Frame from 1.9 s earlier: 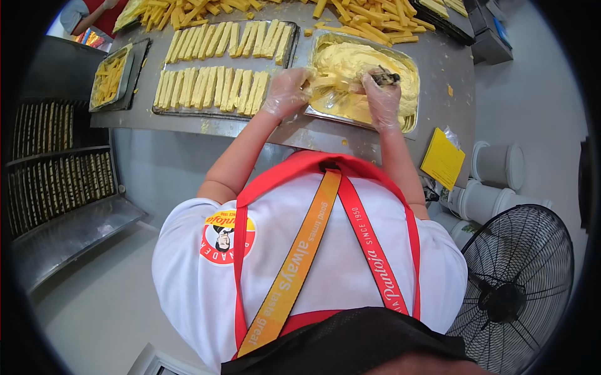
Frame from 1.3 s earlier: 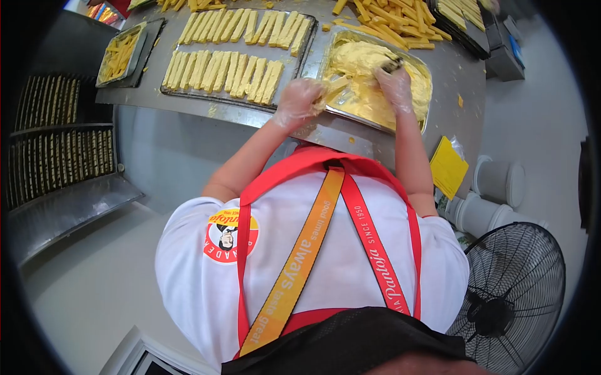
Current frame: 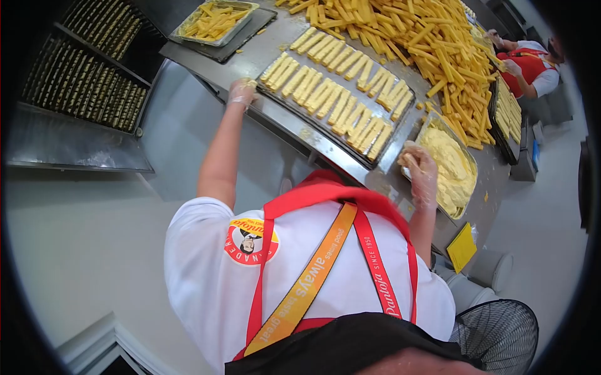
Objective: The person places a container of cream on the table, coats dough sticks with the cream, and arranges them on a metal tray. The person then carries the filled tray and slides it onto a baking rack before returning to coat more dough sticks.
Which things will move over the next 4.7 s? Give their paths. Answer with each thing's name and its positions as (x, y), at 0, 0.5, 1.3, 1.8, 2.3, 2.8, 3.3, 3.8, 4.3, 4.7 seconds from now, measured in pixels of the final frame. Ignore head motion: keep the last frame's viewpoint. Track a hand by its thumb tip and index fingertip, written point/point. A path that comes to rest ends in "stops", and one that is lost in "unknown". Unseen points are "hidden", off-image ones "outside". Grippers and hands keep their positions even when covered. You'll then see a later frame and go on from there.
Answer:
metal tray filled with coated sticks: (336, 94) (333, 91) (343, 91) (285, 48) (165, 34) (138, 40) (141, 45) (136, 43) (129, 41) (126, 44)
yellow dough stick: (273, 67) (276, 64) (279, 67) (225, 51) (137, 69) (126, 76) (134, 75) (134, 74) (126, 66) hidden
left hand: (253, 87)/(252, 83) (257, 66)/(262, 70) (269, 59)/(271, 72) (201, 53)/(208, 55) (117, 71)/(121, 68) (111, 72)/(114, 71) (127, 77)/(128, 75) (132, 74)/(134, 74) (127, 65)/(127, 65) (118, 70)/(121, 71)
right hand: (408, 157)/(405, 151) (389, 152)/(386, 150) (403, 137)/(393, 135) (374, 100)/(381, 102) (233, 21)/(238, 20) (184, 11)/(186, 12) (170, 19)/(171, 17) (153, 15)/(158, 16) (137, 22)/(137, 25) (137, 32)/(136, 34)

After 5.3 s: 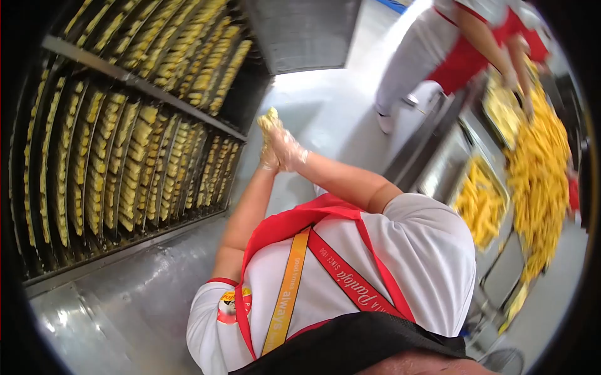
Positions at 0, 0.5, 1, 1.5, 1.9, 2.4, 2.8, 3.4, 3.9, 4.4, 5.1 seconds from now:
dark-handled spatula: hidden hidden (512, 317) (512, 317) (512, 317) (525, 304) (525, 304) (527, 303) (529, 310) stops
yellow dough stick: hidden hidden hidden hidden (538, 260) (538, 260) (538, 254) (524, 307) stops
left hand: (263, 120)/(275, 112) (483, 193)/(482, 184) (508, 283)/(508, 281) (538, 248)/(539, 241) (541, 221)/(541, 212) (535, 274)/(538, 265) (534, 257)/(535, 251) (522, 305)/(525, 300) (521, 304)/(524, 299) (522, 305)/(525, 300) (525, 301)/(525, 297)
right hand: (261, 131)/(256, 130) (491, 164)/(486, 167) (508, 292)/(515, 287) (507, 325)/(513, 322) (511, 324)/(517, 318) (527, 307)/(527, 305) (529, 307)/(529, 305) (527, 308)/(527, 307) (533, 314)/(531, 311) (530, 310)/(529, 308) (528, 309)/(527, 308)

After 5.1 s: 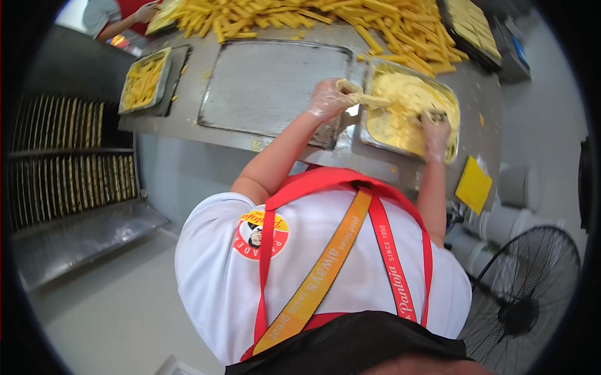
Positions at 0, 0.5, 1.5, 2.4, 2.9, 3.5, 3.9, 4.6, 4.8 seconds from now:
dark-handled spatula: (432, 116) (427, 114) (410, 105) (430, 113) (428, 111) (427, 116) (428, 107) (421, 104) (394, 118)
yellow dough stick: (372, 100) (222, 56) stops
yellow dough stick: (387, 58) (387, 58) (375, 49) (386, 105) (382, 108) (232, 56) stops
yellow dough stick: (368, 38) (368, 38) (368, 38) (368, 38) (368, 38) (368, 38) (368, 38) (364, 37) (371, 50)
left hand: (355, 94)/(351, 88) (219, 70)/(214, 70) (360, 50)/(361, 45) (370, 104)/(370, 92) (371, 107)/(367, 101) (226, 71)/(220, 72) (321, 39)/(317, 30) (351, 43)/(349, 35) (361, 54)/(359, 47)
right hand: (423, 112)/(423, 113) (413, 110)/(416, 109) (401, 107)/(403, 106) (426, 107)/(425, 102) (419, 109)/(421, 107) (413, 109)/(415, 109) (417, 103)/(420, 103) (411, 102)/(412, 103) (393, 115)/(396, 113)

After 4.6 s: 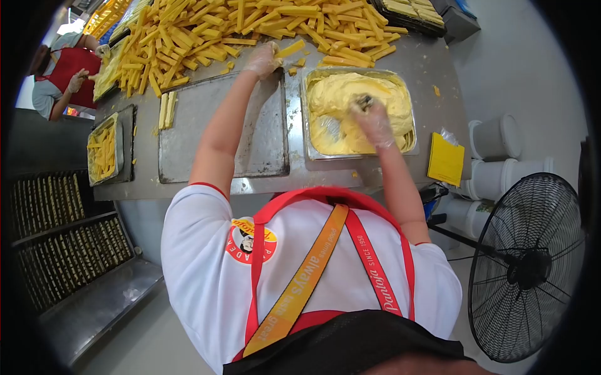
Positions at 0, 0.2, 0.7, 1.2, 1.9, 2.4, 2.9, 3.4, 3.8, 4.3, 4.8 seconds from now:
dark-handled spatula: (363, 102) (338, 129) (372, 107) (375, 114) (378, 114) (364, 122) (342, 121) (360, 102) (371, 104) (379, 118) (376, 114)
yellow dough stick: (290, 49) (296, 67) (323, 121) (325, 119) (251, 95) (179, 104) stops
yellow dough stick: hidden hidden hidden hidden hidden (152, 85) (150, 83) (135, 94) (317, 126) (326, 119) (327, 121)
left hand: (280, 59)/(276, 51) (287, 74)/(283, 67) (312, 130)/(309, 114) (312, 125)/(308, 111) (245, 111)/(237, 108) (181, 117)/(173, 118) (161, 88)/(147, 94) (143, 92)/(141, 87) (306, 127)/(305, 114) (313, 125)/(311, 111) (314, 125)/(309, 118)
right hand: (351, 107)/(352, 106) (333, 129)/(337, 125) (359, 115)/(363, 112) (365, 111)/(364, 107) (366, 111)/(368, 111) (348, 121)/(353, 119) (331, 123)/(334, 119) (351, 103)/(356, 102) (360, 108)/(366, 103) (368, 113)/(368, 110) (365, 112)/(366, 108)

